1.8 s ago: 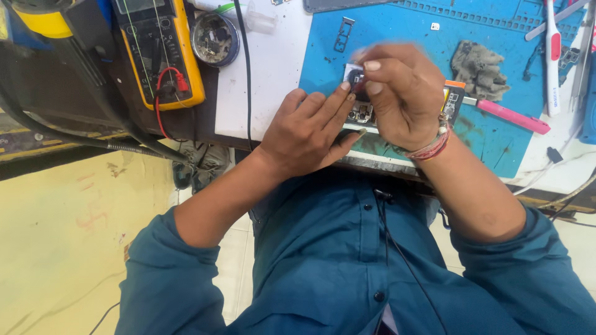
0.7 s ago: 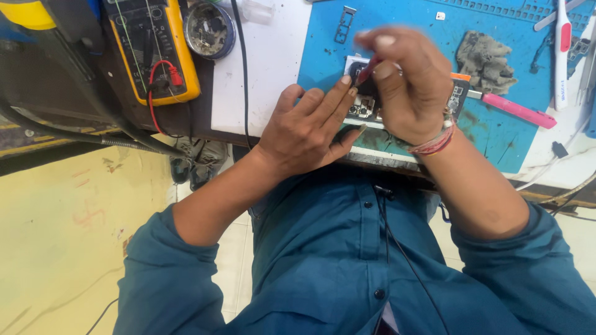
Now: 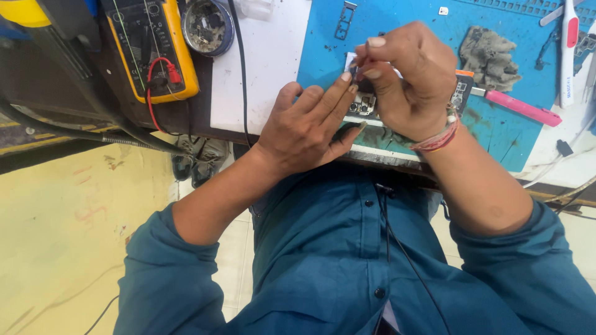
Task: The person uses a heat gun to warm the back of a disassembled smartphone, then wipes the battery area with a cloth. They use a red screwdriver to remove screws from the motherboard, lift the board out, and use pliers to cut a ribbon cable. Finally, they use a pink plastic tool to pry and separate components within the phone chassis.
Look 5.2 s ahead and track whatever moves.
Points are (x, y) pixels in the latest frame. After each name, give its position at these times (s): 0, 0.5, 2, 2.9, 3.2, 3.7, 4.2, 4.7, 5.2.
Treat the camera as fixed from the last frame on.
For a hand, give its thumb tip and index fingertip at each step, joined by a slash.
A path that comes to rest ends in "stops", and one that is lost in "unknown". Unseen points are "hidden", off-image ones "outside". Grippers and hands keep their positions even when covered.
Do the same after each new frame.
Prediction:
red screwdriver: (363, 67) (367, 69) (361, 73) (363, 76) (373, 47) (358, 70) (364, 66) (361, 67) (363, 52)
left hand: (355, 128)/(350, 87) (354, 128)/(349, 85) (356, 126)/(349, 86) (356, 123)/(349, 87) (353, 127)/(346, 87) (355, 122)/(348, 79) (348, 129)/(345, 82) (343, 129)/(345, 81) (342, 128)/(345, 81)
right hand: (364, 58)/(367, 41) (355, 67)/(371, 47) (360, 75)/(378, 62) (365, 83)/(388, 70) (353, 62)/(359, 22) (376, 54)/(363, 47) (367, 50)/(375, 35) (360, 50)/(370, 37) (355, 47)/(358, 31)

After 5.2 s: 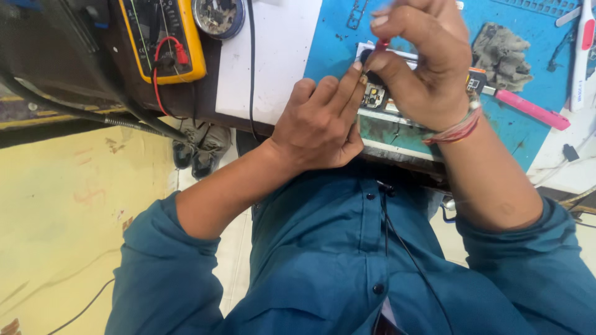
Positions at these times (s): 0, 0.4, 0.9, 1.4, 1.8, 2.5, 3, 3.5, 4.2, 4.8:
red screwdriver: (380, 47) (370, 56) (451, 66) (423, 86) (413, 89) (416, 74) (415, 71) (417, 73) (431, 69) (440, 108)
opened smartphone: (397, 89) (397, 89) (397, 89) (397, 89) (397, 89) (397, 89) (397, 89) (397, 89) (397, 89) (440, 103)
left hand: (352, 125)/(358, 77) (358, 123)/(358, 79) (370, 121)/(357, 63) (374, 121)/(361, 58) (373, 124)/(362, 61) (374, 123)/(363, 60) (376, 123)/(363, 61) (375, 123)/(364, 61) (368, 104)/(371, 89) (352, 121)/(353, 95)
right hand: (372, 42)/(376, 25) (382, 34)/(376, 15) (475, 57)/(516, 28) (420, 84)/(450, 73) (413, 92)/(431, 84) (423, 70)/(427, 52) (433, 73)/(438, 49) (418, 75)/(433, 46) (451, 72)/(500, 41) (415, 138)/(445, 77)

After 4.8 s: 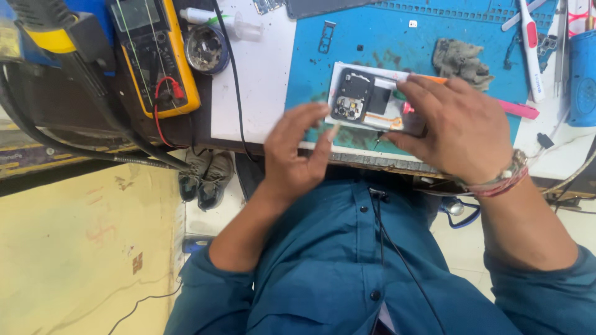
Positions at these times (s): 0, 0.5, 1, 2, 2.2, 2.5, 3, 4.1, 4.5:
red screwdriver: (405, 110) (406, 138) (509, 51) stops
opened smartphone: (391, 103) (362, 126) (353, 159) (378, 199) (377, 200) (377, 199) (375, 199) (385, 163) (383, 169)
black and silver motherboard cover: (353, 96) (334, 105) (350, 137) hidden hidden hidden hidden (379, 161) (384, 148)
left hand: (330, 130)/(326, 107) (371, 138)/(368, 90) (371, 164)/(386, 129) (364, 206)/(402, 167) (357, 208)/(399, 171) (348, 207)/(393, 170) (348, 215)/(381, 177) (387, 182)/(403, 166) (394, 175)/(408, 161)
right hand: (390, 139)/(404, 83) (363, 163)/(395, 119) (418, 99)/(437, 74) (407, 196)/(427, 187) (407, 202)/(424, 190) (405, 200)/(418, 194) (385, 219)/(396, 207) (408, 166)/(429, 142) (402, 148)/(426, 129)

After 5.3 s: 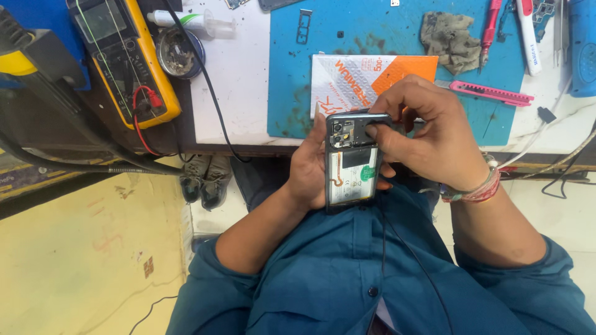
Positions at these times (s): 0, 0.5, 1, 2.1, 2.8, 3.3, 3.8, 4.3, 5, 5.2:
opened smartphone: (354, 160) (354, 163) (353, 161) (350, 156) (374, 151) (374, 158) (372, 162) (376, 166) (368, 80) (367, 65)
black and silver motherboard cover: (357, 133) (357, 134) (356, 130) (350, 122) (378, 111) (378, 123) (376, 124) (395, 92) (436, 93) (421, 124)
left hand: (314, 114)/(379, 132) (316, 114)/(379, 128) (316, 117)/(377, 125) (307, 103)/(377, 110) (336, 97)/(398, 107) (337, 106)/(397, 119) (336, 104)/(403, 128) (339, 104)/(410, 127) (376, 57)/(349, 13) (378, 133)/(411, 100)
right hand: (375, 133)/(382, 118) (377, 132)/(381, 112) (400, 136)/(392, 110) (389, 132)/(410, 94) (397, 120)/(417, 79) (398, 124)/(405, 99) (413, 108)/(428, 81) (438, 84)/(464, 60) (471, 97)/(510, 92) (447, 118)/(477, 104)

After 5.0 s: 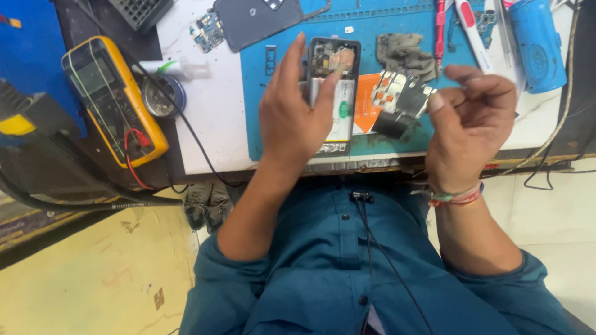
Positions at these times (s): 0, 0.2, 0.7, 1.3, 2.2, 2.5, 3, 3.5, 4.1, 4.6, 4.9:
black and silver motherboard cover: (402, 99) (387, 131) (355, 101) (358, 99) (353, 106) (357, 111) (347, 104) (348, 111) (331, 106) (331, 107) (347, 136)
red-handled pliers: hidden hidden hidden hidden (518, 173) (519, 189) (422, 238) (370, 156) (402, 149) (378, 178) (367, 169)
workbench tool drawer: hidden hidden (442, 175) (477, 169) stops
left hand: (334, 74)/(301, 38) (346, 145)/(367, 112) (342, 117)/(358, 109) (347, 118)/(361, 108) (346, 128)/(354, 115) (346, 130)/(350, 108) (338, 128)/(351, 119) (339, 133)/(350, 127) (330, 128)/(336, 118) (327, 132)/(336, 118) (337, 152)/(346, 146)
right hand: (436, 99)/(472, 90) (415, 122)/(441, 105) (412, 192)/(420, 183) (476, 185)/(482, 188) (514, 178)/(508, 174) (523, 199)/(527, 199) (437, 231)/(419, 234) (399, 164)/(369, 161) (436, 133)/(393, 132) (383, 189)/(384, 153) (377, 176)/(368, 164)

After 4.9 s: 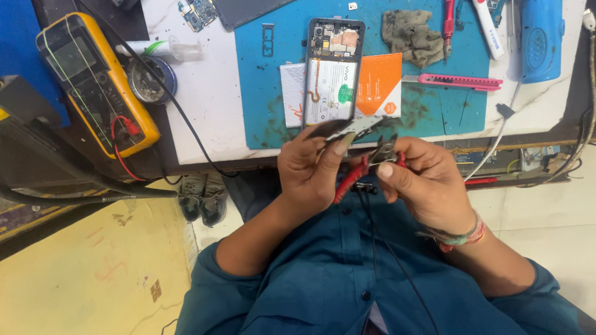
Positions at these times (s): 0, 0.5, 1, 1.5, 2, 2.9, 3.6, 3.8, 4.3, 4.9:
red screwdriver: (448, 22) (448, 22) (448, 22) (448, 22) (448, 22) (448, 22) (448, 22) (448, 22) (448, 22) (488, 18)
black and silver motherboard cover: (352, 128) (358, 135) (357, 138) (358, 140) (358, 140) (359, 140) (342, 125) (329, 126) (294, 90) (388, 109)
red-handled pliers: (372, 164) (369, 161) (370, 159) (372, 161) (372, 161) (371, 162) (333, 155) (325, 153) (299, 148) (360, 155)
left hand: (341, 146)/(351, 139) (348, 148)/(358, 129) (345, 147)/(355, 128) (346, 149)/(356, 130) (344, 149)/(354, 130) (346, 150)/(354, 132) (364, 166)/(337, 115) (364, 153)/(334, 104) (328, 157)/(329, 160) (389, 172)/(372, 185)
right hand: (383, 171)/(373, 159) (379, 165)/(367, 157) (383, 164)/(364, 155) (384, 163)/(365, 154) (385, 166)/(365, 154) (382, 163)/(361, 157) (348, 143)/(342, 117) (330, 143)/(326, 109) (436, 47)/(436, 48) (483, 50)/(500, 25)

